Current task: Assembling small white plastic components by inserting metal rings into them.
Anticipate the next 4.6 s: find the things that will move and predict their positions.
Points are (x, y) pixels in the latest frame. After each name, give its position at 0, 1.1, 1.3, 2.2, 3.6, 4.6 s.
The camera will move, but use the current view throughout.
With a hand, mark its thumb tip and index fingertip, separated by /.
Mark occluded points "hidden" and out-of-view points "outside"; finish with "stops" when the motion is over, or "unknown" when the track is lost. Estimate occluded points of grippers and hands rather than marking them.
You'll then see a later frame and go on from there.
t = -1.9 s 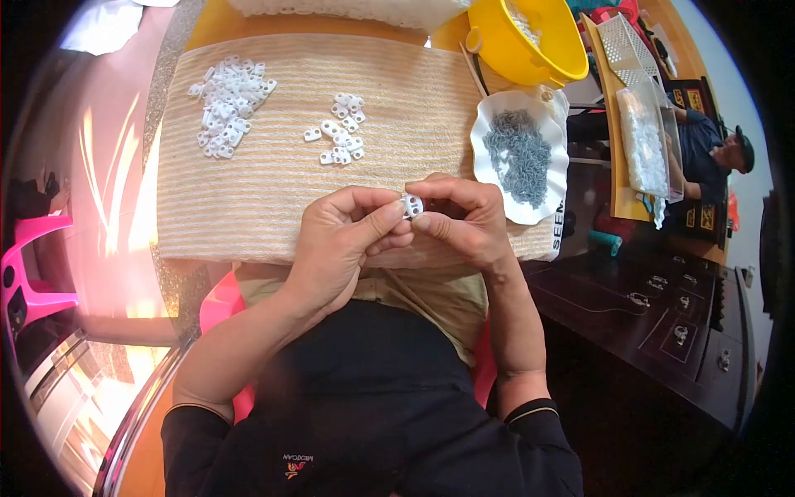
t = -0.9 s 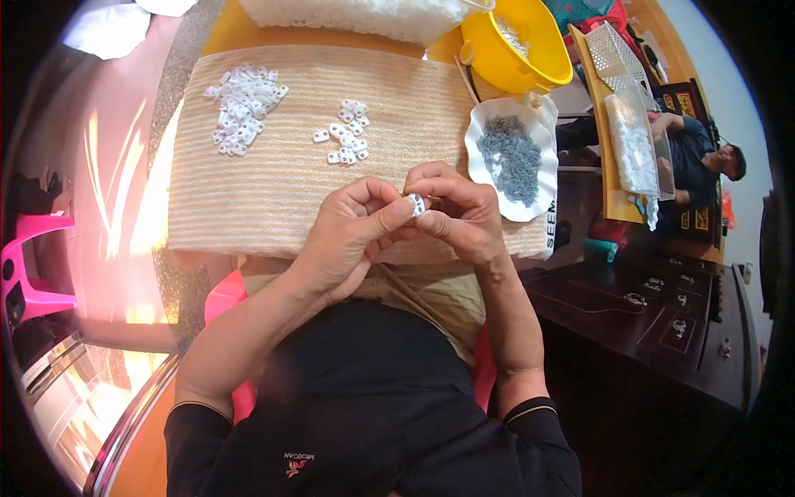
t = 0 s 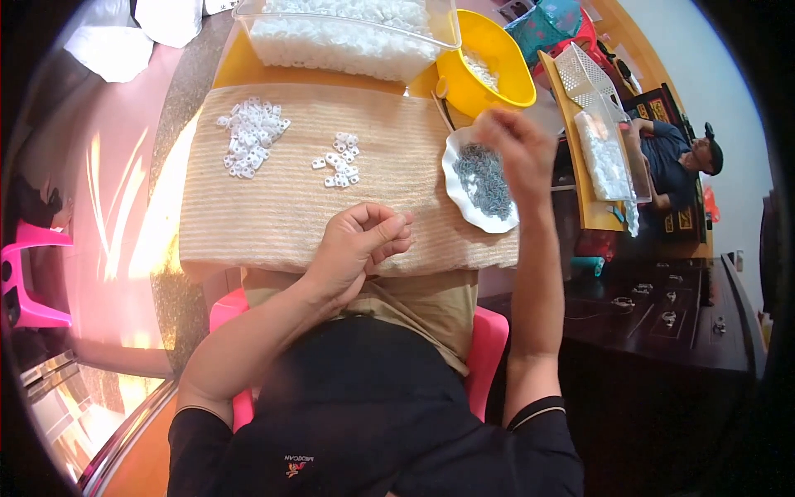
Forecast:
small white plastic piece: hidden hidden hidden (381, 197) (405, 226) (403, 228)
right hand: (483, 125)/(485, 112) (361, 152)/(363, 144) (360, 153)/(361, 145) (393, 197)/(389, 192) (474, 209)/(479, 196) (471, 207)/(475, 197)

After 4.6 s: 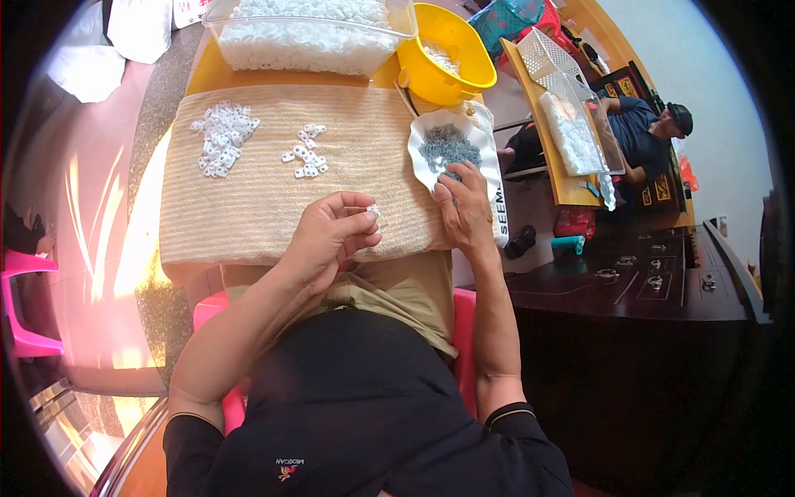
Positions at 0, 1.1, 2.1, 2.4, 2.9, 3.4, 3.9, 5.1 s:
small white plastic piece: (373, 211) (373, 214) (376, 214) (378, 216) (389, 223) (390, 226) hidden (386, 223)
small metal ring: hidden hidden (459, 203) (464, 204) (401, 210) hidden hidden (389, 224)
left hand: (373, 213)/(372, 205) (375, 216)/(373, 208) (376, 216)/(373, 208) (377, 219)/(375, 210) (385, 223)/(386, 216) stops
right hand: (440, 188)/(443, 179) (439, 199)/(443, 186) (445, 191)/(449, 191) (450, 190)/(455, 191) (408, 212)/(407, 210) (397, 224)/(393, 223) stops

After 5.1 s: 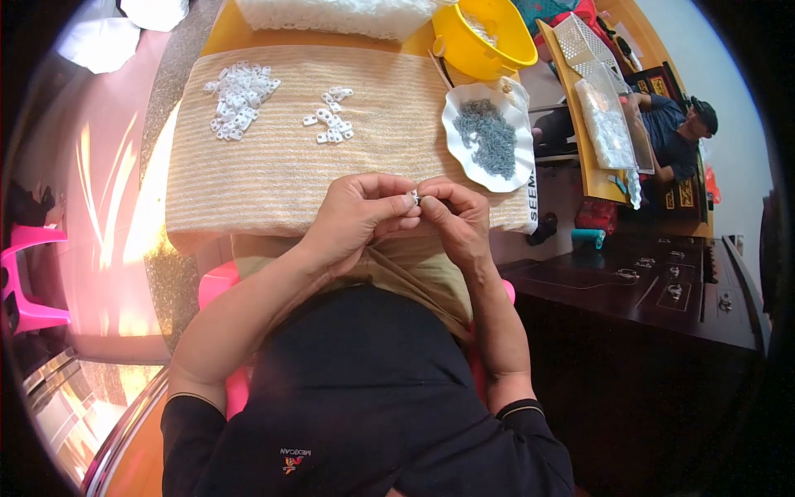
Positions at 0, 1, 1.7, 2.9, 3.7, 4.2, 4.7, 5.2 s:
small white plastic piece: (414, 198) (411, 200) (410, 204) (416, 197) (423, 187) (423, 186) (398, 159) (398, 163)
left hand: (409, 197)/(414, 188) (408, 200)/(414, 194) (410, 205)/(414, 197) (412, 198)/(415, 190) (413, 191)/(418, 177) (414, 190)/(419, 177) (390, 166)/(392, 152) (389, 169)/(389, 156)
right hand: (424, 203)/(418, 197) (422, 203)/(418, 202) (418, 204)/(413, 207) (430, 192)/(423, 200) (339, 114)/(338, 110) (337, 126)/(343, 115) (411, 159)/(406, 148) (414, 177)/(409, 162)

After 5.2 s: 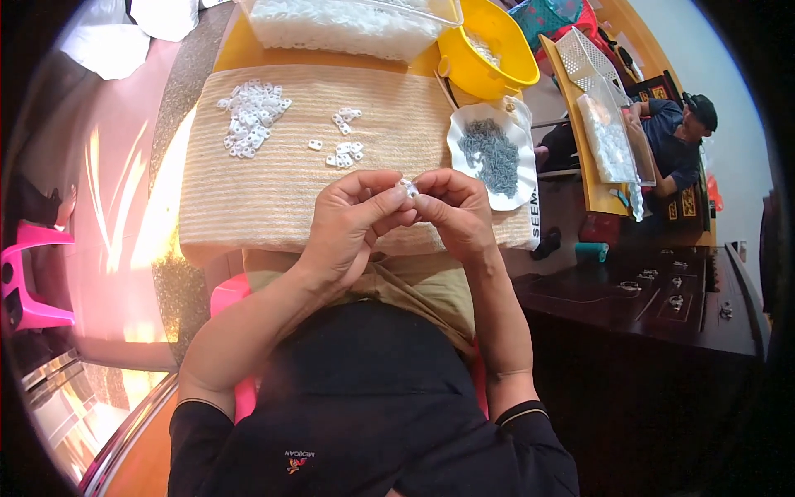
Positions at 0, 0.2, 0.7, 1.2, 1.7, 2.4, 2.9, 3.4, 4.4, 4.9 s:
small white plastic piece: (405, 185) (405, 186) (404, 187) (405, 187) (401, 186) (404, 196) (404, 198) stops
right hand: (420, 198)/(415, 183) (421, 200)/(415, 185) (421, 205)/(411, 183) (419, 197)/(407, 187) (415, 205)/(406, 183) (425, 204)/(418, 181) (422, 209)/(415, 186) (421, 210)/(414, 187) (413, 214)/(406, 192) (413, 218)/(410, 194)

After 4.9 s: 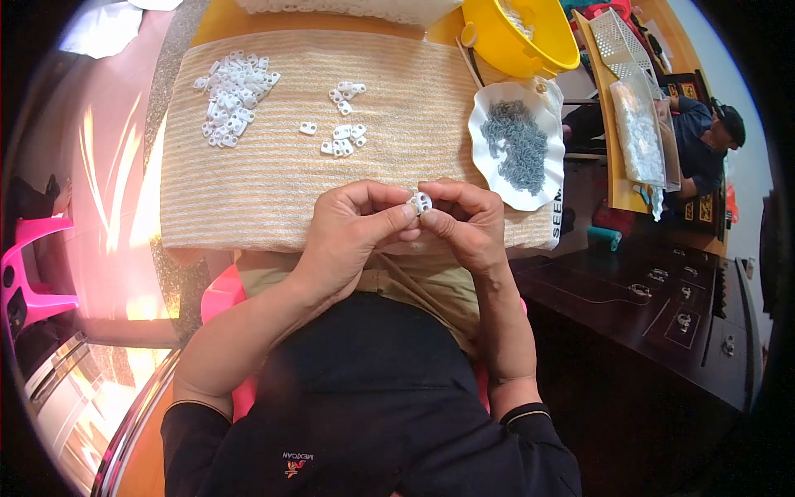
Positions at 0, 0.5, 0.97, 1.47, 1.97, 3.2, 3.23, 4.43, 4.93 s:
small white plastic piece: (415, 203) (425, 205) (429, 216) (429, 225) (432, 207) hidden hidden hidden hidden
small white plastic piece: (424, 203) (432, 204) (435, 215) (435, 225) (437, 208) hidden hidden hidden hidden
left hand: (408, 207)/(410, 198) (411, 208)/(416, 196) (421, 215)/(416, 208) (424, 228)/(418, 227) (419, 205)/(419, 209) (437, 219)/(434, 222) (437, 219)/(434, 222) (439, 224)/(435, 224) (442, 229)/(440, 229)
right hand: (423, 217)/(420, 187) (434, 217)/(428, 188) (440, 231)/(431, 197) (433, 245)/(424, 210) (430, 220)/(423, 196) (367, 96)/(364, 82) (365, 98)/(363, 85) (359, 137)/(359, 127) (353, 127)/(357, 103)

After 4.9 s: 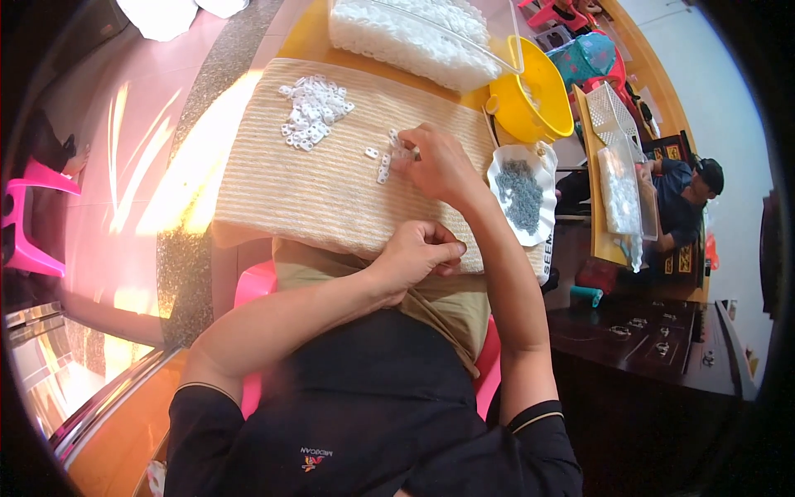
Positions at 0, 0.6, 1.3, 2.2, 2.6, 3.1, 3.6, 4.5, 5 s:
small bunch of white plastic pieces: (395, 153) (370, 129) (365, 131) (351, 126) (330, 123) hidden hidden hidden hidden
right hand: (401, 162)/(406, 144) (358, 128)/(361, 109) (376, 152)/(381, 132) (352, 142)/(359, 121) (335, 138)/(334, 115) (422, 46)/(423, 35) (396, 30)/(387, 5) (385, 29)/(380, 23) (404, 43)/(400, 27)

